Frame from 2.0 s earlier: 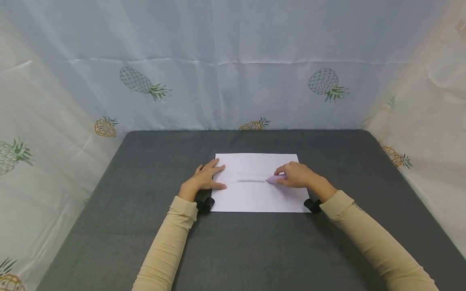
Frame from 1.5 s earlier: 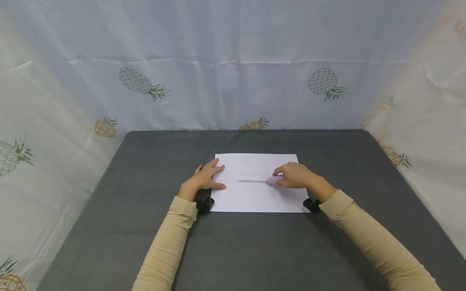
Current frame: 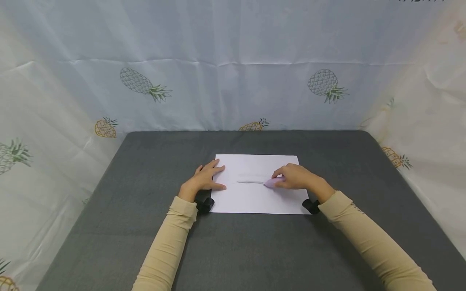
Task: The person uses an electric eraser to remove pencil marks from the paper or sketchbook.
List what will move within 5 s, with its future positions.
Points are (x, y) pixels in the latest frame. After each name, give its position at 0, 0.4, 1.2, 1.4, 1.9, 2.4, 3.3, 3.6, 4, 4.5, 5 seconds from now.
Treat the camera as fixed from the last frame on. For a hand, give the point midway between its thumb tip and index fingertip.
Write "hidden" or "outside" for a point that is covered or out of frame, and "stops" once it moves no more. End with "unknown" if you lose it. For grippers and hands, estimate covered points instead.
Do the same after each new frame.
lilac electric eraser: (277, 183) (278, 180) (282, 181) (281, 176) (286, 167) (295, 165) (283, 167) stops
right hand: (274, 184) (276, 182) (282, 180) (282, 178) (287, 169) (295, 163) (275, 164) (273, 169) stops

